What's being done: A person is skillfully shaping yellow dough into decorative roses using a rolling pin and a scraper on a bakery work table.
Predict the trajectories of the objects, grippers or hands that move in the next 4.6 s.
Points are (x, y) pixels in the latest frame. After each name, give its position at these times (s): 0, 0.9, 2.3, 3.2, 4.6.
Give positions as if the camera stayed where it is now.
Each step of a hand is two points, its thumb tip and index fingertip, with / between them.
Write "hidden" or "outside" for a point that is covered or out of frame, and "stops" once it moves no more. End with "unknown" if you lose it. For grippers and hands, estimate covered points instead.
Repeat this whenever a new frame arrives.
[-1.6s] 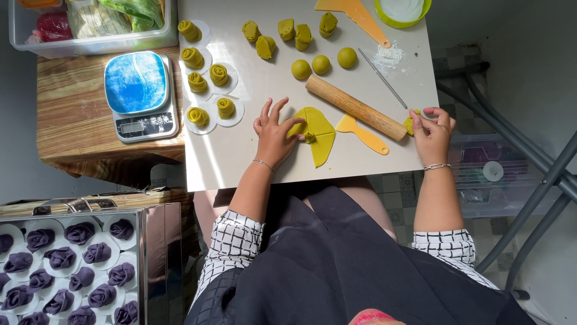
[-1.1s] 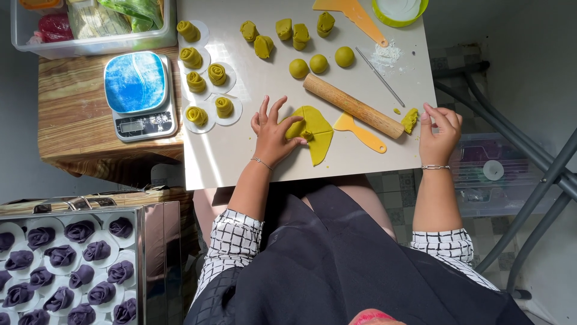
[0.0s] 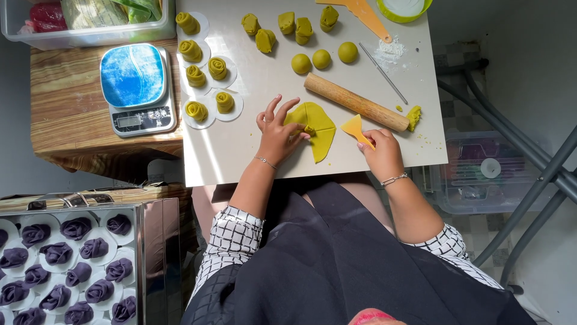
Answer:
small orange plastic scraper: (360, 135) (362, 150) (347, 149) (369, 142) (369, 142)
flat yellow dough wedge: (323, 144) (323, 144) (323, 144) (319, 137) (313, 127)
left hand: (310, 134)/(303, 131) (295, 131)/(301, 116) (325, 160)/(312, 151) (309, 149)/(309, 146) (304, 135)/(299, 134)
right hand: (360, 144)/(365, 134) (371, 158)/(368, 148) (347, 153)/(345, 145) (329, 131)/(326, 133) (316, 129)/(320, 114)

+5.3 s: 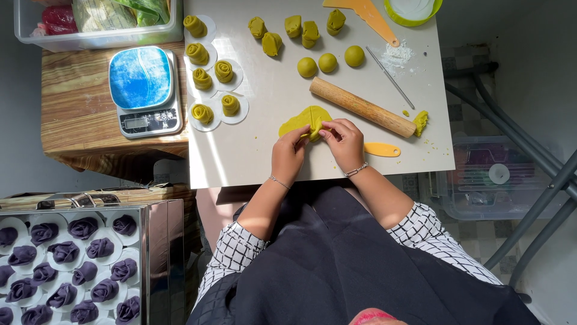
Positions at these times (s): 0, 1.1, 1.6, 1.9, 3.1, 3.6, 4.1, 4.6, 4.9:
right hand: (319, 131)/(323, 125) (310, 141)/(308, 127) (312, 139)/(311, 129) (310, 139)/(315, 128) (312, 139)/(318, 128) (314, 139)/(322, 128) (314, 140)/(320, 122) (315, 142)/(317, 123) (317, 137)/(319, 123)

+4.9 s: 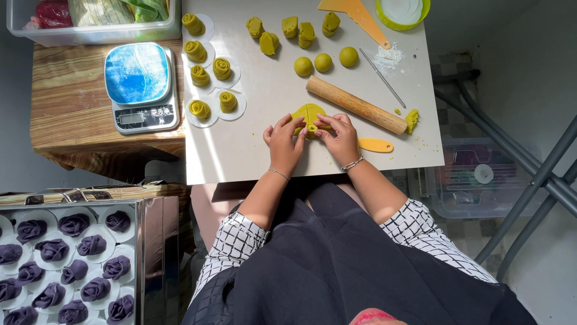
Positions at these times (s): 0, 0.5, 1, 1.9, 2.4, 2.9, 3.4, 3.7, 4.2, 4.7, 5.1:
wooden rolling pin: (356, 105) (356, 105) (356, 105) (356, 105) (356, 105) (357, 106) (373, 110) (379, 108) (386, 108) stops
left hand: (305, 130)/(304, 119) (302, 131)/(303, 119) (303, 133)/(305, 120) (300, 134)/(304, 119) (313, 138)/(302, 118) (312, 139)/(305, 119) (310, 137)/(304, 118) (306, 132)/(300, 116) (303, 144)/(299, 125) stops
right hand: (315, 131)/(317, 118) (315, 127)/(316, 126) (315, 129)/(316, 125) (317, 126)/(316, 125) (343, 116)/(338, 113) (369, 119)/(367, 106) (384, 127)/(386, 112) (391, 126)/(393, 110) (325, 138)/(327, 123) (327, 135)/(320, 123) (331, 137)/(317, 124)

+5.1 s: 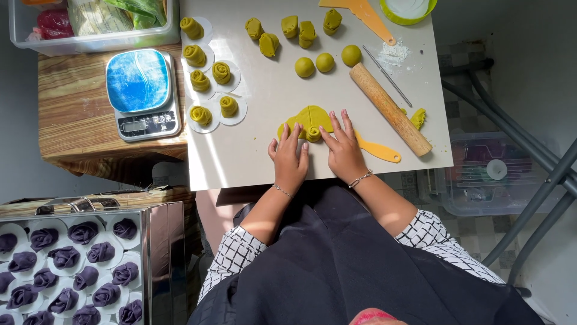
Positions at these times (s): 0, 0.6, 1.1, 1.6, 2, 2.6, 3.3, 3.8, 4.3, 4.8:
small orange plastic scraper: (374, 149) (374, 149) (367, 143) (372, 146) (364, 132) (363, 136) (347, 120) (341, 114) (344, 112) (349, 122)
left hand: (306, 145)/(298, 124) (319, 142)/(303, 114) (314, 141)/(305, 115) (320, 143)/(307, 119) (317, 141)/(305, 120) (301, 129)/(297, 116) (304, 117)/(297, 93) (311, 120)/(300, 96) (317, 121)/(308, 99) (318, 121)/(309, 102)
right hand: (333, 141)/(319, 128) (335, 140)/(319, 126) (376, 148)/(379, 141) (380, 154)/(383, 149) (375, 138)/(369, 128) (374, 138)/(371, 135) (350, 118)/(347, 116) (341, 110)/(338, 109) (349, 111)/(348, 110) (355, 119)/(353, 117)

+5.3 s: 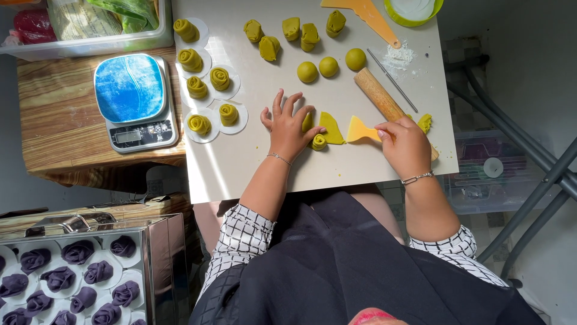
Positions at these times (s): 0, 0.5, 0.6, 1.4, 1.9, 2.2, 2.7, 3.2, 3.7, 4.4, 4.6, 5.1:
small orange plastic scraper: (371, 134) (355, 132) (366, 128) (381, 143) stops
left hand: (323, 130)/(312, 111) (307, 127)/(293, 106) (307, 126)/(292, 106) (314, 159)/(304, 135) (313, 164)/(309, 151) (320, 159)/(299, 134) (376, 209)/(354, 176) (345, 186)/(348, 179) (308, 148)/(302, 130) (324, 155)/(313, 131) stops
right hand: (382, 131)/(378, 129) (366, 132)/(361, 128) (377, 130)/(372, 125) (369, 149)/(371, 133) (372, 149)/(374, 135) (378, 151)/(377, 138) (381, 153)/(379, 142) (378, 149)/(379, 138) (332, 148)/(332, 131) (404, 102)/(410, 95) (402, 106)/(408, 100) (408, 96)/(414, 99)

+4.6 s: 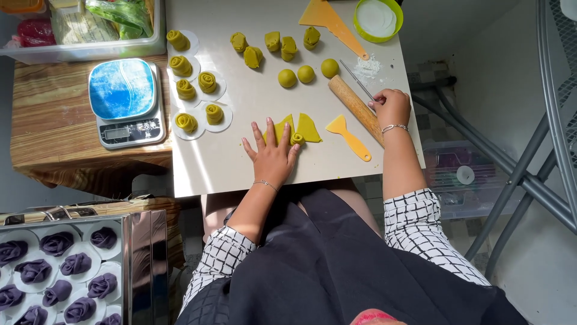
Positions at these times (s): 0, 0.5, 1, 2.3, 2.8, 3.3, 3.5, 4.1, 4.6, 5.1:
thin metal rod: (362, 87) (363, 86) (366, 96) (308, 135) (307, 134) stops
left hand: (298, 145)/(288, 125) (296, 147)/(287, 127) (293, 146)/(285, 127) (297, 140)/(294, 123) (296, 137)/(294, 121) (297, 138)/(291, 119) (297, 138)/(290, 120) (298, 135)/(293, 118) stops
right hand: (370, 106)/(375, 101) (376, 99)/(381, 102) (376, 107)/(374, 104) (324, 144)/(318, 143) (331, 146)/(319, 143) (324, 146)/(318, 143) (324, 145)/(319, 143) (329, 145)/(321, 141) stops

